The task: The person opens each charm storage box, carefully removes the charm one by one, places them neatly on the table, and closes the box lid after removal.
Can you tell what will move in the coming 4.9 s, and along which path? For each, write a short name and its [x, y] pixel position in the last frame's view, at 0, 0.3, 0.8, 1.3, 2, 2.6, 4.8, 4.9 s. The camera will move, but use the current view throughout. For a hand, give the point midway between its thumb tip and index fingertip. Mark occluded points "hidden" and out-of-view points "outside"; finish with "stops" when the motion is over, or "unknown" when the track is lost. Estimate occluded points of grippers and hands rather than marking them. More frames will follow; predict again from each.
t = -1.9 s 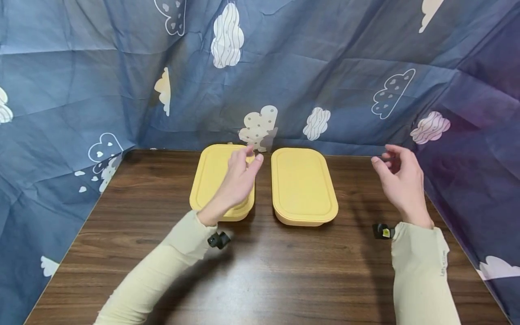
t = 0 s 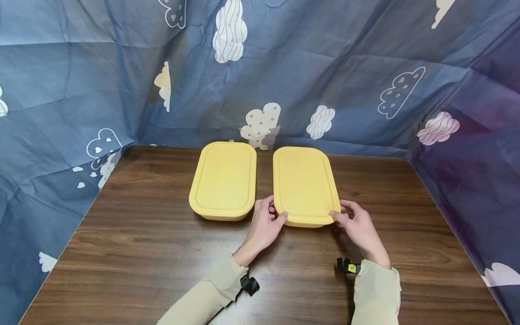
yellow box lid: [306, 184] [305, 184] [305, 184] [306, 183] [309, 179] [310, 174] [402, 187] [403, 188]
right hand: [342, 206] [342, 205] [343, 205] [344, 204] [347, 200] [349, 196] [448, 212] [447, 212]

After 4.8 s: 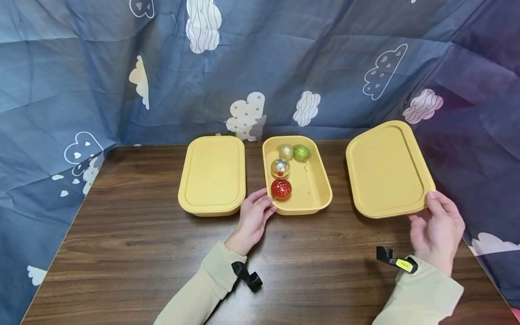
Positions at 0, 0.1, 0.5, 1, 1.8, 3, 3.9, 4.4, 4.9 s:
yellow box lid: [389, 170] [390, 171] [386, 174] [366, 170] [362, 178] [362, 182] stops
right hand: [435, 192] [435, 191] [423, 185] [391, 190] [358, 207] [352, 212] [355, 213] [348, 197] [338, 183]

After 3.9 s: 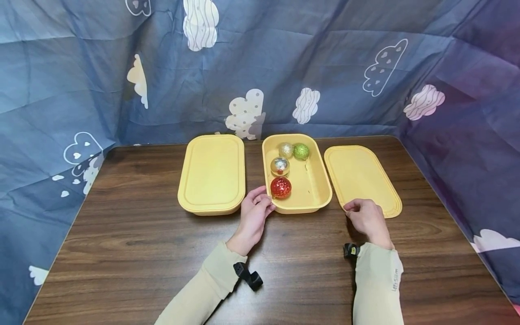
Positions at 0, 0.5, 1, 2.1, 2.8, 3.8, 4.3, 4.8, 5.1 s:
yellow box lid: [213, 172] [213, 172] [213, 172] [213, 172] [212, 170] [211, 168] [210, 164] [208, 164] [203, 164]
left hand: [278, 193] [277, 192] [275, 192] [184, 182] [192, 187] [191, 183] [188, 177] [185, 179] [180, 179]
right hand: [355, 211] [349, 195] [338, 182] [249, 181] [246, 189] [245, 186] [246, 185] [245, 183] [249, 182]

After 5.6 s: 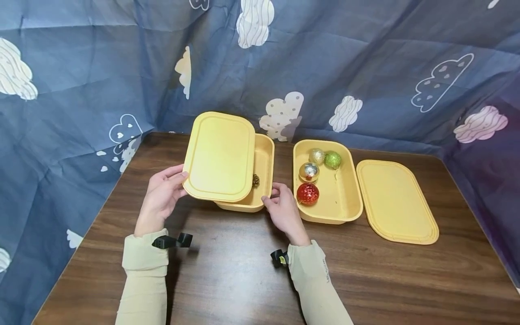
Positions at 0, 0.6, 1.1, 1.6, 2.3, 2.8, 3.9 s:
yellow box lid: [220, 156] [185, 151] [157, 151] [176, 155] [178, 166] [177, 170] [176, 171]
left hand: [198, 169] [163, 165] [154, 165] [176, 170] [202, 184] [204, 192] [202, 197]

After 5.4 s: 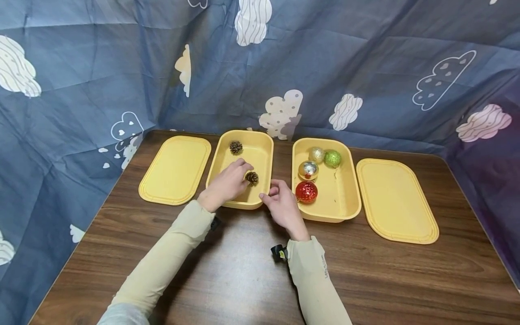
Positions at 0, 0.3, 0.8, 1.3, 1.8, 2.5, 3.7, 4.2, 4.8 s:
brown pine cone charm: [252, 178] [252, 178] [253, 178] [252, 180] [251, 180] [247, 173] [244, 169] [229, 183] [212, 200]
left hand: [258, 175] [260, 178] [261, 180] [260, 183] [261, 183] [260, 172] [253, 167] [237, 181] [219, 201]

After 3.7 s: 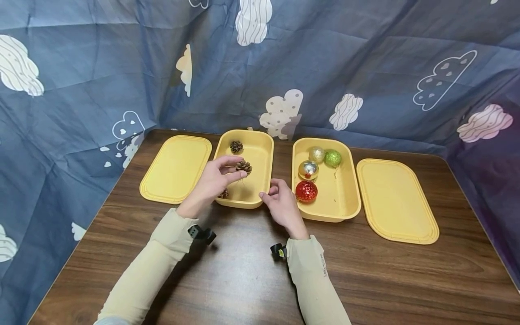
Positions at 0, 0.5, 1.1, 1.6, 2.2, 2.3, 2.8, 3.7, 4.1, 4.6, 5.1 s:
brown pine cone charm: [244, 168] [229, 182] [212, 199] [212, 214] [214, 222] stops
left hand: [253, 166] [237, 180] [219, 200] [220, 213] [222, 220] [222, 220] [222, 219] [222, 216] [224, 218] [223, 217] [216, 208]

